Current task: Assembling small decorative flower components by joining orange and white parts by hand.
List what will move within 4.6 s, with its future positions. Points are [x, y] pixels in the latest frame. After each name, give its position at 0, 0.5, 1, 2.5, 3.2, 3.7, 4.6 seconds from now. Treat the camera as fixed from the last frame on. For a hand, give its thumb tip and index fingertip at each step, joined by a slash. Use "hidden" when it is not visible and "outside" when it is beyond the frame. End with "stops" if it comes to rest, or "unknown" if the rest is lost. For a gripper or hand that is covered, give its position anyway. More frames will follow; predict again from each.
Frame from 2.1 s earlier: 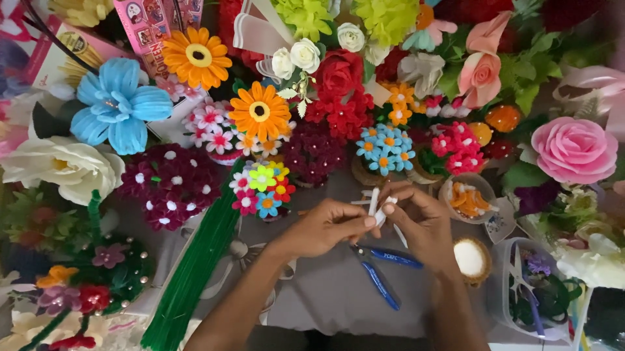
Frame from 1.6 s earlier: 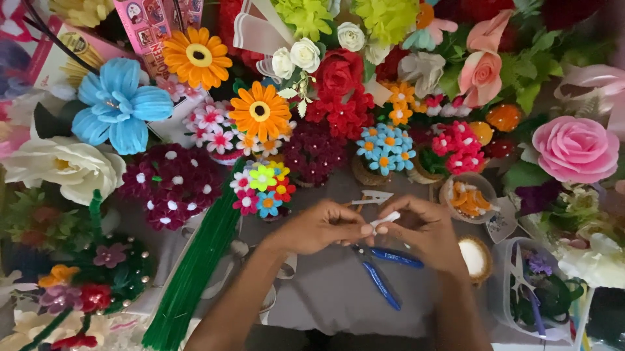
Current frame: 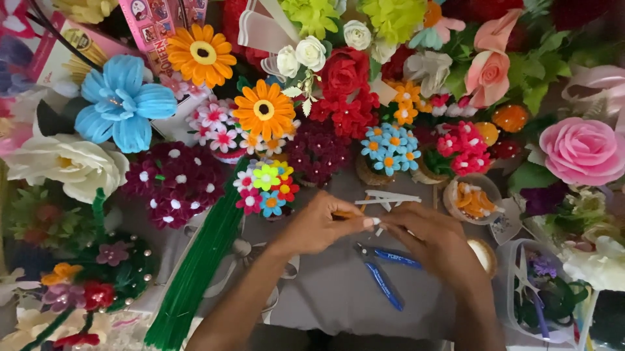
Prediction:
orange and white pipe cleaner piece: [374, 221] [379, 200] [373, 195] [367, 222] [368, 217] [370, 218] [381, 219]
left hand: [371, 222]/[373, 233] [380, 213]/[385, 203] [372, 204]/[382, 193] [368, 222]/[371, 232] [366, 217]/[369, 224] [369, 219]/[369, 225] [374, 220]/[369, 229]
right hand: [384, 230]/[380, 220] [389, 221]/[394, 207] [367, 223]/[376, 209] [376, 236]/[366, 216] [378, 223]/[374, 216] [376, 223]/[374, 216] [386, 222]/[378, 221]

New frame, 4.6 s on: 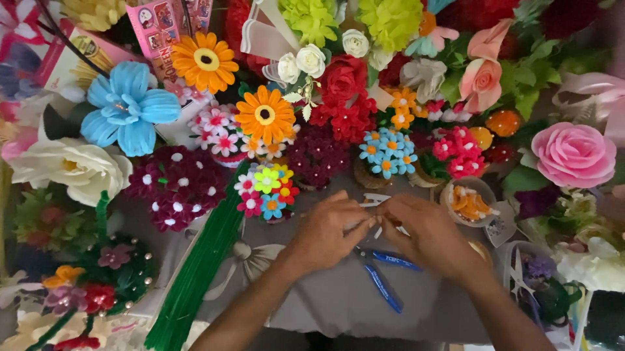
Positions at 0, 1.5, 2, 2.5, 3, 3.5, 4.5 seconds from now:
orange and white pipe cleaner piece: [378, 220] [377, 224] [384, 219] [385, 213] [381, 211] [365, 200] [365, 199]
left hand: [372, 222]/[366, 230] [374, 225]/[377, 230] [376, 222]/[373, 231] [375, 220]/[375, 226] [376, 230]/[377, 225] [370, 204]/[367, 196] [366, 208]/[366, 192]
right hand: [382, 223]/[375, 222] [386, 230]/[374, 222] [384, 226]/[374, 222] [387, 221]/[387, 224] [384, 211]/[381, 220] [363, 225]/[361, 220] [368, 224]/[369, 218]

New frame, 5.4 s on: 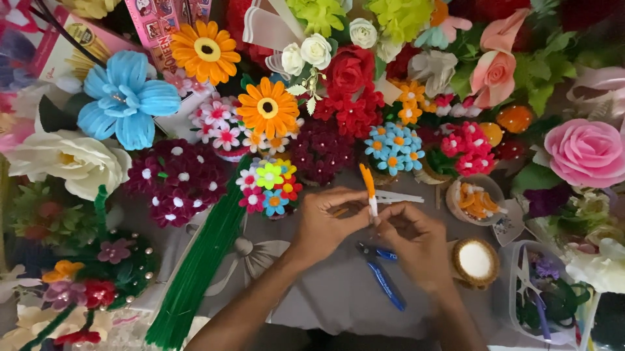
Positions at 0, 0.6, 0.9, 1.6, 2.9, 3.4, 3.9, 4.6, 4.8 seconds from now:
left hand: [369, 211]/[373, 192] [367, 211]/[369, 204] [366, 209]/[369, 204] [368, 210]/[370, 199] [377, 209]/[373, 207] [372, 207]/[373, 199] [376, 211]/[377, 210] [373, 209]/[376, 206] [373, 207]/[376, 204]
right hand: [375, 222]/[375, 221] [373, 224]/[372, 223] [367, 225]/[369, 222] [370, 223]/[369, 226] [379, 228]/[378, 223] [378, 224]/[376, 217] [367, 228]/[359, 236] [364, 232]/[358, 239] [369, 234]/[362, 227]

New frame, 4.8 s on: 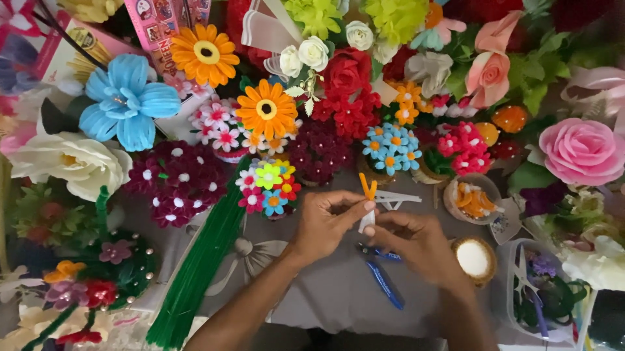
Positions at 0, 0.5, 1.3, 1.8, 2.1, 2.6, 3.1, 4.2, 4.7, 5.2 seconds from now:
orange and white pipe cleaner piece: [369, 205] [370, 200] [373, 204] [369, 203] [364, 203] [366, 204] [380, 214] [379, 206] [370, 209] [369, 216]
left hand: [372, 206]/[375, 203] [375, 205]/[376, 201] [375, 207]/[377, 208] [369, 202]/[372, 198] [364, 197]/[371, 193] [367, 200]/[373, 198] [383, 223]/[382, 219] [372, 212]/[375, 215] [379, 217]/[377, 222] [379, 224]/[383, 225]
right hand: [368, 233]/[361, 227] [366, 222]/[360, 229] [395, 210]/[397, 208] [377, 220]/[375, 220] [369, 216]/[367, 219] [387, 208]/[382, 208] [378, 203]/[379, 211] [383, 207]/[389, 203] [384, 219]/[385, 211] [388, 233]/[379, 216]

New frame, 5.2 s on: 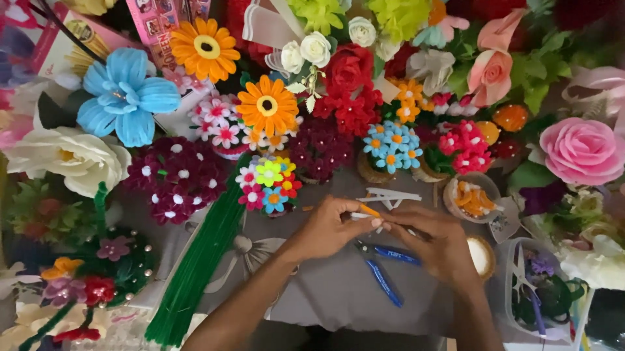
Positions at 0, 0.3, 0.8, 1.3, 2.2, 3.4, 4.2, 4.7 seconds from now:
orange and white pipe cleaner piece: [369, 214] [373, 201] [374, 197] [375, 200] [367, 258] [387, 208] [381, 209] [381, 210]
left hand: [380, 222]/[383, 222] [384, 213]/[377, 209] [382, 209]/[378, 205] [378, 210]/[379, 212] [368, 266]/[361, 270] [374, 210]/[385, 195] [373, 208]/[378, 196] [372, 205]/[376, 196]
right hand: [388, 231]/[380, 214] [385, 216]/[385, 207] [371, 215]/[373, 212] [375, 222]/[371, 218] [373, 267]/[359, 256] [402, 226]/[404, 215] [388, 225]/[389, 214] [391, 223]/[390, 213]

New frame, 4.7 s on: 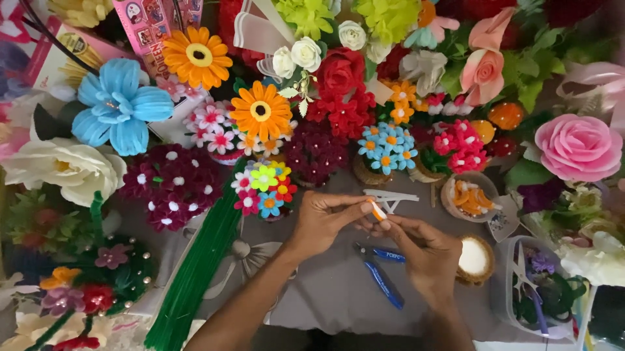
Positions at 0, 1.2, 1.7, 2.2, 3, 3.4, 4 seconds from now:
orange and white pipe cleaner piece: [377, 212] [377, 215] [374, 213] [362, 215] [356, 215] [354, 215] [362, 218]
left hand: [368, 207]/[372, 198] [374, 216]/[374, 227] [369, 216]/[371, 222] [368, 222]/[368, 228] [363, 219]/[364, 224] [367, 217]/[361, 226] [370, 220]/[358, 232]
right hand: [387, 225]/[387, 214] [384, 230]/[380, 213] [382, 224]/[374, 207] [377, 220]/[372, 211] [373, 228]/[364, 216] [374, 231]/[368, 216] [380, 232]/[374, 222]

